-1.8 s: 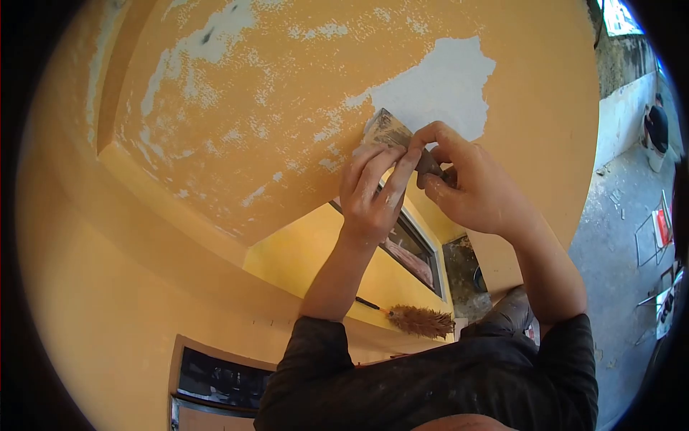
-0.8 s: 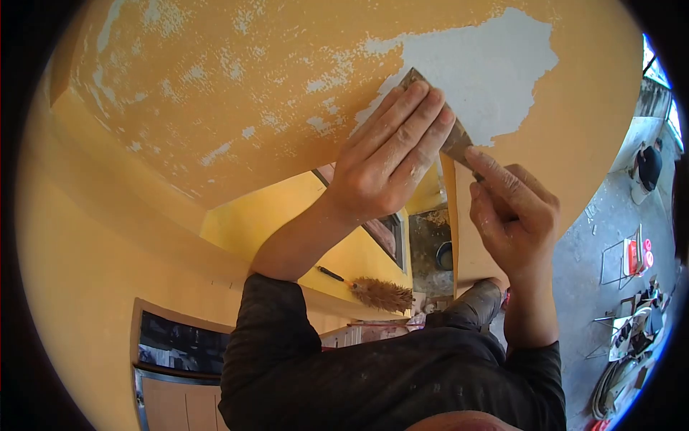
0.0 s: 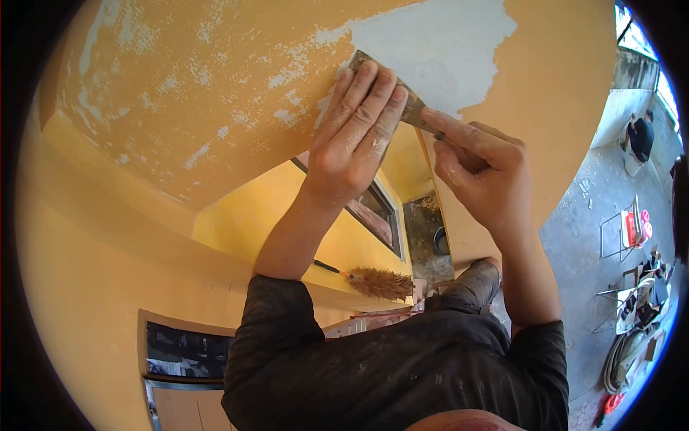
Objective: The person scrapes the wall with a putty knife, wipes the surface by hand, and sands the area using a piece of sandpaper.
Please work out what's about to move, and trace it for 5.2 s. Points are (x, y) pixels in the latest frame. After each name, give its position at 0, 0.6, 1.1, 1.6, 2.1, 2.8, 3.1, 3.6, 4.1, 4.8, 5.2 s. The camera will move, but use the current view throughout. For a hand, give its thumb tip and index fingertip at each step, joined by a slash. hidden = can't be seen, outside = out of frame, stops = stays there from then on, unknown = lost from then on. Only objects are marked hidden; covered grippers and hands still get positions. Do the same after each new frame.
putty knife with wooden handle: (418, 114) (427, 118) (431, 92) (476, 105) (530, 202) (579, 239) (565, 221) (504, 214) (497, 192) (421, 82) (406, 81)
left hand: (390, 113)/(403, 89) (390, 106)/(396, 82) (374, 130)/(368, 101) (390, 137)/(350, 91) (460, 131)/(405, 64) (504, 186)/(484, 133) (511, 194)/(494, 149) (491, 192)/(492, 200) (484, 158)/(478, 175) (392, 79)/(423, 97) (366, 84)/(398, 124)
right hand: (444, 148)/(432, 114) (496, 201)/(463, 106) (430, 104)/(430, 82) (490, 125)/(498, 100) (535, 213)/(541, 198) (586, 244)/(587, 231) (572, 233)/(571, 217) (519, 242)/(512, 203) (519, 247)/(514, 202) (450, 105)/(393, 59) (436, 99)/(390, 67)

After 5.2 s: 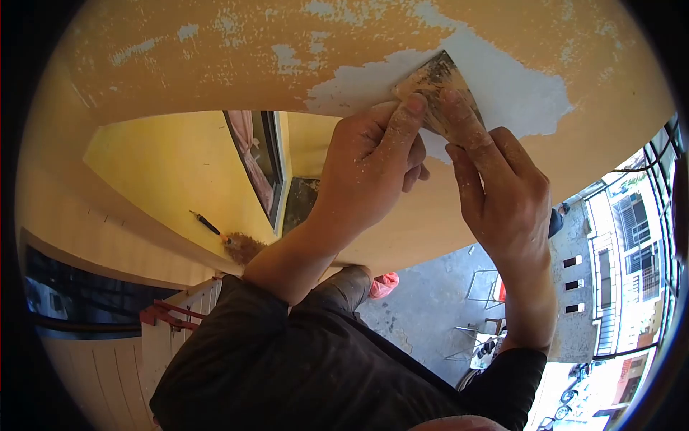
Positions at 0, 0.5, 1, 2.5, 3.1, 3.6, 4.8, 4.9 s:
putty knife with wooden handle: (454, 121) (441, 122) (422, 126) (409, 126) (406, 123) (393, 125) (374, 134) (372, 132)
left hand: (417, 94)/(416, 154) (411, 88)/(421, 134) (393, 89)/(391, 129) (397, 85)/(384, 122) (390, 83)/(381, 133) (368, 75)/(369, 125) (356, 98)/(350, 143) (356, 94)/(349, 142)
right hand: (459, 149)/(453, 98) (436, 153)/(436, 93) (410, 148)/(422, 93) (402, 143)/(426, 86) (402, 150)/(419, 93) (383, 155)/(399, 99) (371, 172)/(386, 112) (368, 171)/(384, 109)

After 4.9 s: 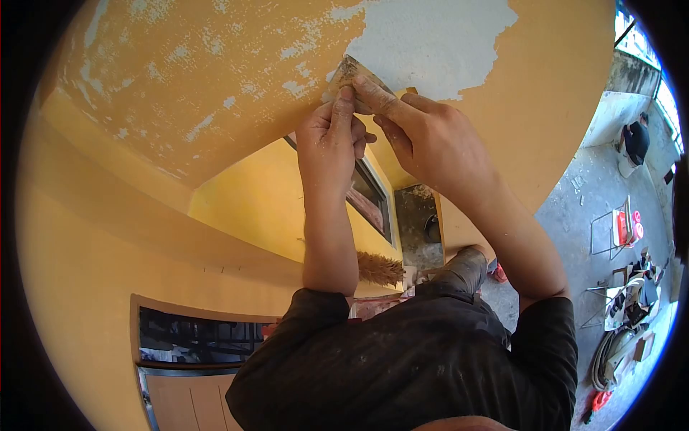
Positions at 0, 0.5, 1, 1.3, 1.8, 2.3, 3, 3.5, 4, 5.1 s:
putty knife with wooden handle: (371, 102) (368, 105) (365, 105) (357, 100) (364, 103) (366, 100) (376, 97) (385, 92) (384, 88) (391, 86)
left hand: (344, 84)/(364, 117) (343, 89)/(359, 121) (335, 85)/(355, 118) (326, 83)/(348, 116) (334, 82)/(356, 118) (338, 76)/(358, 111) (349, 70)/(365, 107) (358, 63)/(372, 101) (359, 60)/(373, 97) (364, 57)/(378, 94)
right hand: (387, 131)/(365, 83) (379, 127)/(360, 86) (373, 128)/(354, 88) (366, 127)/(346, 85) (370, 124)/(351, 81) (371, 118)/(355, 72) (381, 112)/(366, 68) (387, 110)/(375, 67) (387, 104)/(376, 60) (392, 99)/(378, 56)

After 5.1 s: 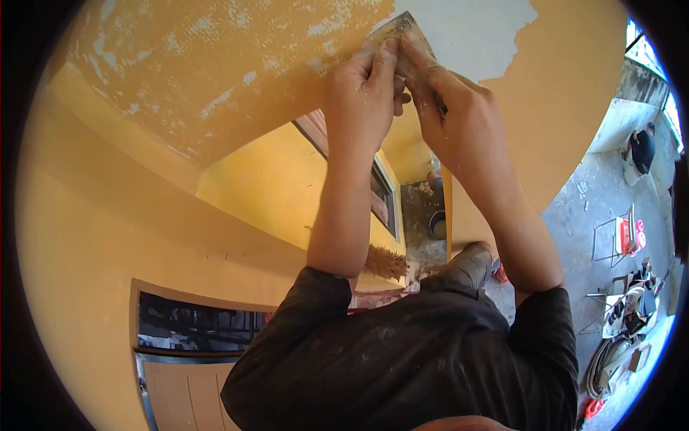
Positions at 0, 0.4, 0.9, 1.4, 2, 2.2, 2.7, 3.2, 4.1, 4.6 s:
putty knife with wooden handle: (417, 69) (416, 61) (409, 75) (405, 67) (402, 71) (403, 74) (399, 72) (403, 69) (406, 66) (405, 59)
left hand: (391, 40)/(403, 77) (398, 38)/(408, 67) (389, 58)/(398, 95) (381, 44)/(394, 85) (375, 44)/(391, 81) (377, 48)/(388, 90) (375, 48)/(387, 85) (380, 45)/(392, 79) (385, 35)/(395, 75) (383, 32)/(398, 64)
right hand: (418, 81)/(406, 38) (427, 81)/(411, 39) (414, 99)/(403, 55) (411, 87)/(396, 45) (407, 87)/(393, 42) (409, 92)/(395, 48) (405, 92)/(395, 48) (413, 91)/(398, 45) (416, 84)/(399, 37) (417, 75)/(396, 30)

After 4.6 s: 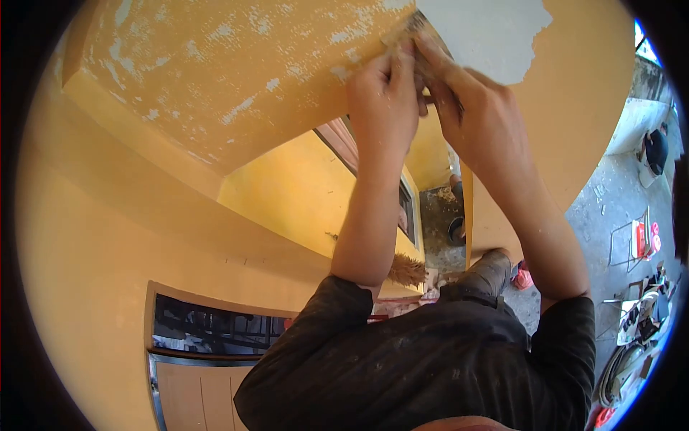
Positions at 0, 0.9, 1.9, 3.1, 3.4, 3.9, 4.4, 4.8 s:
putty knife with wooden handle: (428, 67) (564, 192) (519, 234) (542, 245) (540, 245) (529, 247) (530, 246) (513, 219)
left hand: (406, 39)/(421, 72) (506, 95)/(470, 43) (506, 90)/(435, 30) (376, 122)/(446, 89) (476, 158)/(445, 98) (502, 130)/(469, 52) (378, 137)/(419, 99) (464, 164)/(470, 156)
right hand: (440, 82)/(419, 38) (557, 198)/(566, 174) (519, 238)/(517, 220) (543, 246)/(541, 229) (540, 245)/(536, 232) (528, 248)/(526, 233) (531, 247)/(525, 236) (511, 221)/(509, 231)

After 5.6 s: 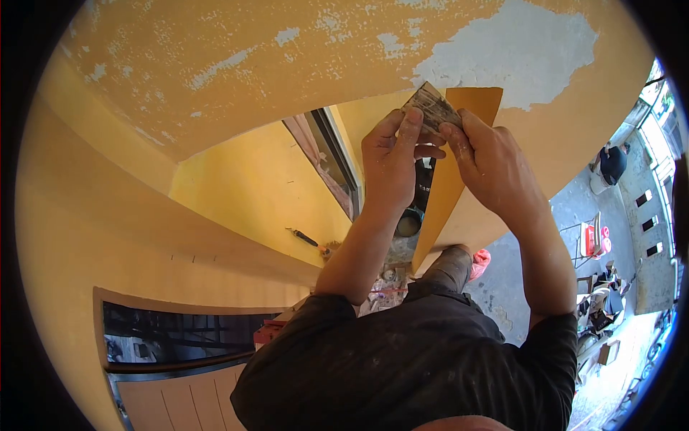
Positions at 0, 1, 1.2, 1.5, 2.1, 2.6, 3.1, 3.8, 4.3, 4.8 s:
putty knife with wooden handle: (450, 120) (447, 115) (418, 108) (440, 125) (442, 123) (427, 120) (444, 115) (440, 116) (440, 115) (435, 114)
left hand: (412, 111)/(431, 117) (410, 110)/(424, 110) (378, 107)/(394, 97) (395, 117)/(413, 117) (402, 116)/(419, 121) (391, 111)/(409, 112) (406, 102)/(420, 109) (407, 102)/(420, 108) (406, 106)/(420, 106) (404, 107)/(417, 112)
right hand: (449, 130)/(463, 133) (450, 121)/(462, 127) (426, 116)/(440, 120) (439, 134)/(452, 141) (439, 127)/(454, 143) (432, 127)/(442, 138) (440, 120)/(453, 136) (438, 120)/(447, 142) (438, 120)/(449, 139) (432, 117)/(441, 141)

